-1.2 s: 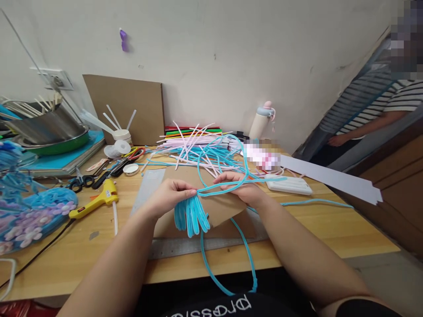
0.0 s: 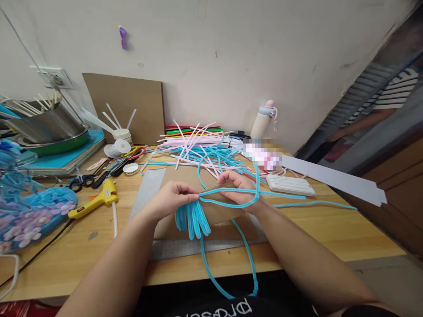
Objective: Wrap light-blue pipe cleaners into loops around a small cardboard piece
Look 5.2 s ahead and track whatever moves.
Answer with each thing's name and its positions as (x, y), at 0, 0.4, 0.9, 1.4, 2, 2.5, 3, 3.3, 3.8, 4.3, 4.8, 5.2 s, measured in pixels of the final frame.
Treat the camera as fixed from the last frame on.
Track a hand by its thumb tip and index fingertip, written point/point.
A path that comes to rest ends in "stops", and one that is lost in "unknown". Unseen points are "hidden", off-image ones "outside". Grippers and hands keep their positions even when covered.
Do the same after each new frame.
small brown cardboard piece: (219, 207) (211, 186) (205, 188) (199, 174) (205, 171) (205, 170) (228, 234) (225, 234) (219, 226) (215, 215) (210, 181) (210, 181)
looped light-blue pipe cleaners: (192, 217) (187, 203) (187, 202) (184, 193) (188, 192) (190, 193) (196, 240) (196, 239) (192, 235) (193, 226) (193, 209) (193, 208)
left hand: (200, 198)/(201, 199) (190, 185)/(188, 188) (190, 183)/(187, 187) (183, 176)/(180, 180) (184, 176)/(182, 179) (184, 176)/(183, 179) (204, 215)/(200, 218) (207, 218)/(204, 221) (204, 212)/(199, 218) (201, 202)/(196, 209) (196, 189)/(193, 195) (198, 189)/(193, 194)
right hand: (222, 191)/(220, 184) (236, 170)/(228, 168) (222, 185)/(219, 181) (214, 199)/(216, 205) (208, 197)/(211, 203) (209, 194)/(210, 198) (220, 229)/(221, 225) (209, 220)/(215, 217) (205, 207)/(208, 207) (203, 196)/(204, 199) (206, 196)/(201, 198) (209, 198)/(199, 185)

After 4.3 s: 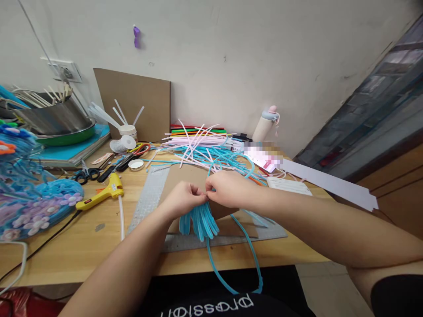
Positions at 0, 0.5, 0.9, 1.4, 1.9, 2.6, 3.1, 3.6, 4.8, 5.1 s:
small brown cardboard piece: (221, 210) (217, 179) (218, 179) (220, 176) (215, 170) (225, 188) (240, 231) (231, 229) (214, 165) (209, 154)
looped light-blue pipe cleaners: (200, 220) (200, 204) (200, 203) (201, 203) (198, 193) (198, 207) (208, 236) (203, 234) (199, 186) (196, 177)
left hand: (208, 198)/(202, 205) (204, 185)/(200, 191) (205, 185)/(200, 190) (205, 182)/(200, 190) (195, 173)/(192, 180) (199, 182)/(193, 188) (217, 214)/(213, 216) (214, 212)/(206, 215) (194, 171)/(191, 177) (187, 168)/(185, 170)
right hand: (211, 192)/(211, 196) (214, 192)/(208, 194) (216, 194)/(206, 182) (216, 192)/(203, 182) (224, 198)/(216, 196) (220, 213)/(214, 208) (219, 218)/(221, 224) (220, 211)/(223, 210) (227, 192)/(218, 188) (222, 184)/(212, 174)

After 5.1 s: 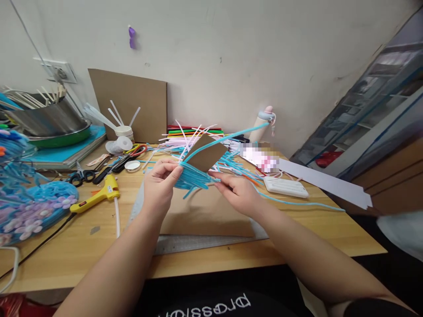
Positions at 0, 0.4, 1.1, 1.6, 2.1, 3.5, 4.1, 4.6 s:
small brown cardboard piece: (204, 155) (203, 155) (206, 158) (208, 161) (230, 214) (212, 198) (208, 190) (208, 188)
looped light-blue pipe cleaners: (192, 178) (191, 179) (192, 181) (193, 185) (199, 221) (196, 206) (185, 204) (183, 203)
left hand: (183, 169)/(181, 171) (182, 169)/(181, 172) (182, 169)/(180, 173) (183, 169)/(182, 175) (204, 199)/(199, 202) (200, 187)/(193, 192) (189, 181)/(180, 188) (189, 179)/(181, 185)
right hand: (218, 185)/(208, 175) (214, 186)/(208, 177) (220, 187)/(213, 192) (216, 188)/(213, 191) (225, 226)/(222, 221) (216, 192)/(204, 185) (228, 193)/(221, 170) (235, 197)/(228, 197)

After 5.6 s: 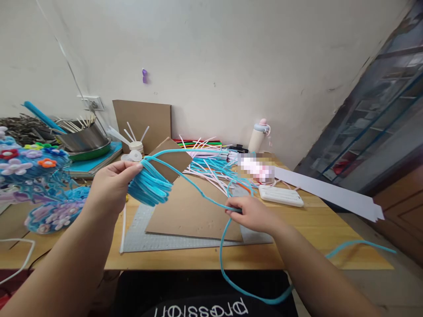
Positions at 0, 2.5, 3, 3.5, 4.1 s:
small brown cardboard piece: (169, 161) (202, 196) (209, 191) (209, 189) (212, 192)
looped light-blue pipe cleaners: (149, 184) (176, 213) (190, 214) stops
left hand: (144, 166)/(140, 170) (177, 191)/(171, 197) (190, 199)/(187, 204) (186, 191)/(183, 196) (193, 198)/(189, 200)
right hand: (230, 212)/(229, 215) (294, 213)/(289, 204) (207, 207)/(203, 208) (207, 210)/(214, 216) (208, 209)/(217, 224)

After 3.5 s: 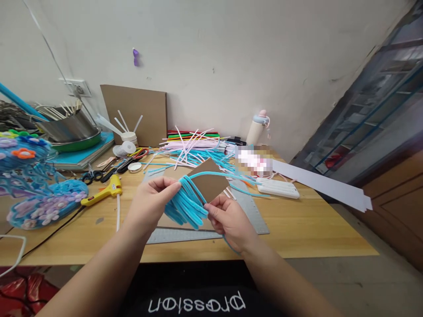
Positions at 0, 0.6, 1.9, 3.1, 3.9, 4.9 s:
small brown cardboard piece: (207, 181) (210, 185) (205, 190) (222, 258) (208, 202) (224, 248)
looped light-blue pipe cleaners: (186, 204) (188, 205) (185, 204) (183, 254) (188, 223) (181, 253)
left hand: (182, 183)/(179, 189) (190, 191)/(186, 193) (187, 192)/(184, 200) (192, 233)/(186, 237) (193, 205)/(185, 214) (192, 229)/(185, 231)
right hand: (204, 204)/(212, 209) (206, 202)/(215, 217) (202, 219)/(209, 234) (206, 209)/(214, 213) (213, 212)/(198, 196) unknown

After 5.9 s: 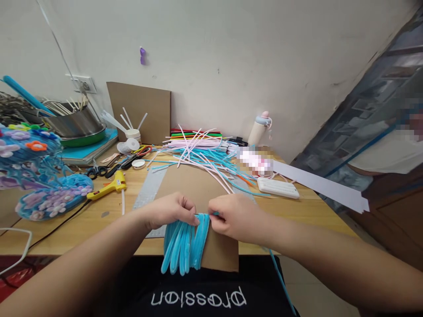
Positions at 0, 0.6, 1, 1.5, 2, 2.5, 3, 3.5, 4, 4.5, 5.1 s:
small brown cardboard piece: (219, 249) (215, 219) (213, 205) (210, 204) (207, 205) (207, 204) (203, 202) (206, 212) (217, 232) (229, 233) (225, 207)
looped light-blue pipe cleaners: (186, 243) (198, 228) (205, 213) (204, 212) (204, 197) (198, 212) (201, 199) (189, 219) (185, 229) (188, 235) (196, 216)
left hand: (200, 223)/(188, 224) (203, 208)/(193, 216) (204, 201)/(199, 212) (203, 202)/(197, 213) (201, 202)/(196, 209) (199, 201)/(192, 212) (198, 202)/(191, 210) (191, 210)/(183, 218) (194, 212)/(186, 216) (196, 209)/(194, 211) (200, 199)/(195, 204)
right hand: (216, 216)/(218, 220) (216, 203)/(210, 206) (212, 193)/(210, 194) (209, 191)/(213, 192) (207, 191)/(210, 193) (206, 192)/(210, 190) (204, 193)/(206, 189) (208, 205)/(205, 205) (213, 203)/(206, 204) (225, 198)/(210, 195) (217, 189)/(211, 176)

